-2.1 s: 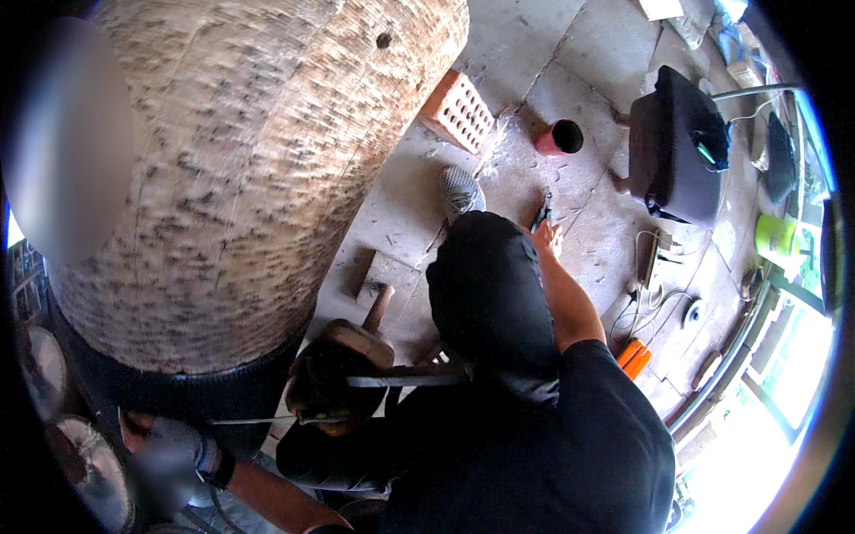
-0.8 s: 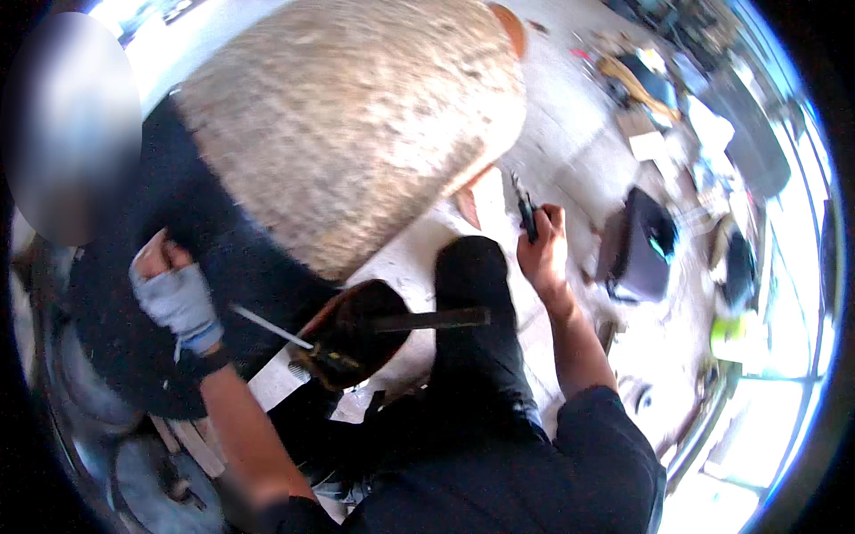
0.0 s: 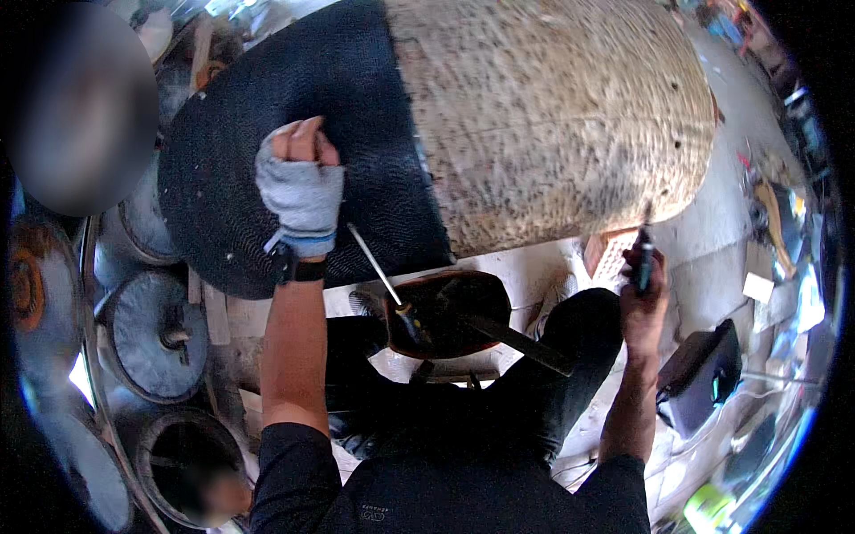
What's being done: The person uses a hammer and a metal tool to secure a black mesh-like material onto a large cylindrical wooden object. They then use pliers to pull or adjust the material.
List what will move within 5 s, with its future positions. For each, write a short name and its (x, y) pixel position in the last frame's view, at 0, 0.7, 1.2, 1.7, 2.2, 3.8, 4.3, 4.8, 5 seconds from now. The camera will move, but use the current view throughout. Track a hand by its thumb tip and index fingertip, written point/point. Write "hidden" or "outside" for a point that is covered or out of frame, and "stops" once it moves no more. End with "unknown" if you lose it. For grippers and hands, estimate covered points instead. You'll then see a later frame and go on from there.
dark-handled pliers: (644, 256) (489, 193) (488, 193) (470, 231) (471, 229) (484, 216) stops
left hand: (317, 138)/(318, 119) (327, 145)/(319, 125) (333, 146)/(321, 122) stops
right hand: (631, 287)/(628, 260) (519, 218)/(515, 193) (519, 214)/(519, 199) (487, 269)/(488, 239) (479, 272)/(486, 245) (508, 270)/(503, 239) (500, 250)/(499, 232) (511, 262)/(499, 237) (511, 263)/(499, 237)

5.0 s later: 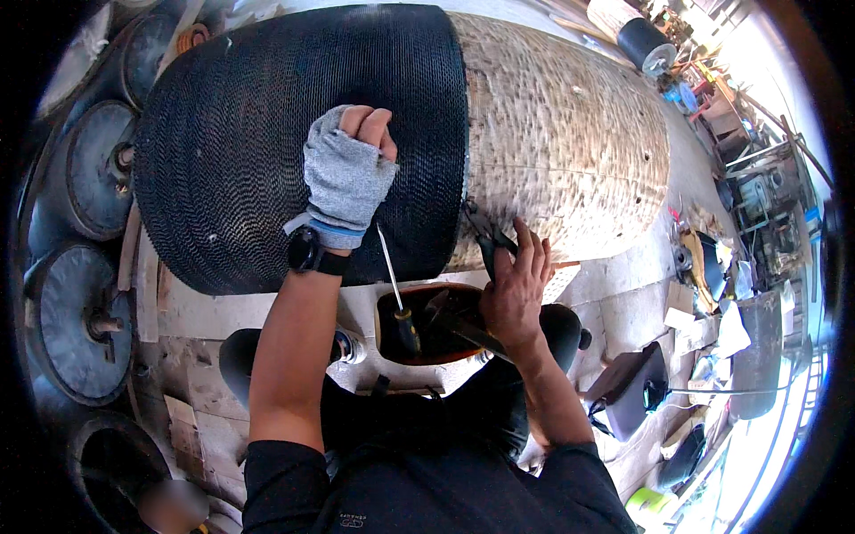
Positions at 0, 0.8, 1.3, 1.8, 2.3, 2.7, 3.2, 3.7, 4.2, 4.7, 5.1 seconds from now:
dark-handled pliers: (488, 232) (483, 232) (476, 243) (473, 243) (600, 270) (635, 332) (540, 374) hidden hidden hidden hidden
hammer: (468, 330) (468, 330) (468, 330) (468, 330) (468, 330) (468, 330) (468, 330) (468, 330) (517, 349) (510, 342) (533, 321)
left hand: (380, 138)/(386, 111) (379, 137)/(385, 111) (378, 138)/(385, 113) (378, 134)/(387, 113) (376, 130)/(388, 105) (346, 121)/(354, 105) (321, 126)/(323, 107) (417, 292)/(422, 285) (435, 337)/(431, 338) stops
right hand: (505, 277)/(500, 254) (490, 268)/(495, 249) (476, 287)/(474, 268) (469, 278)/(476, 254) (583, 303)/(585, 281) (621, 351)/(629, 337) (529, 385)/(535, 382) (568, 355)/(571, 348) (491, 356)/(494, 338) (498, 361)/(497, 342) (493, 355)/(496, 336)

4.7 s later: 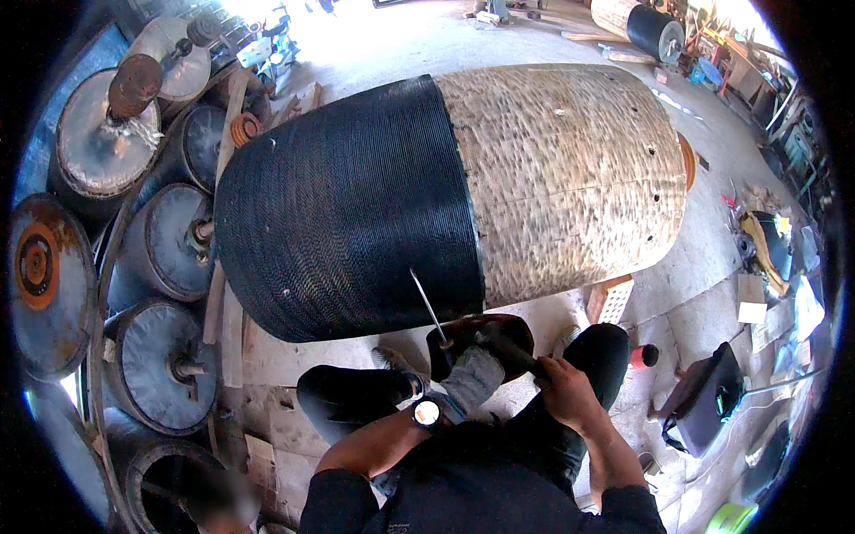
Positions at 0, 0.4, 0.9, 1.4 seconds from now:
hammer: (510, 351) (518, 338) (537, 308) (535, 294)
left hand: (488, 371)/(482, 368) (489, 374)/(485, 371) (482, 326)/(488, 311) (460, 257)/(470, 238)
right hand: (542, 383)/(540, 365) (532, 377)/(536, 359) (535, 349)/(542, 338) (528, 333)/(535, 318)

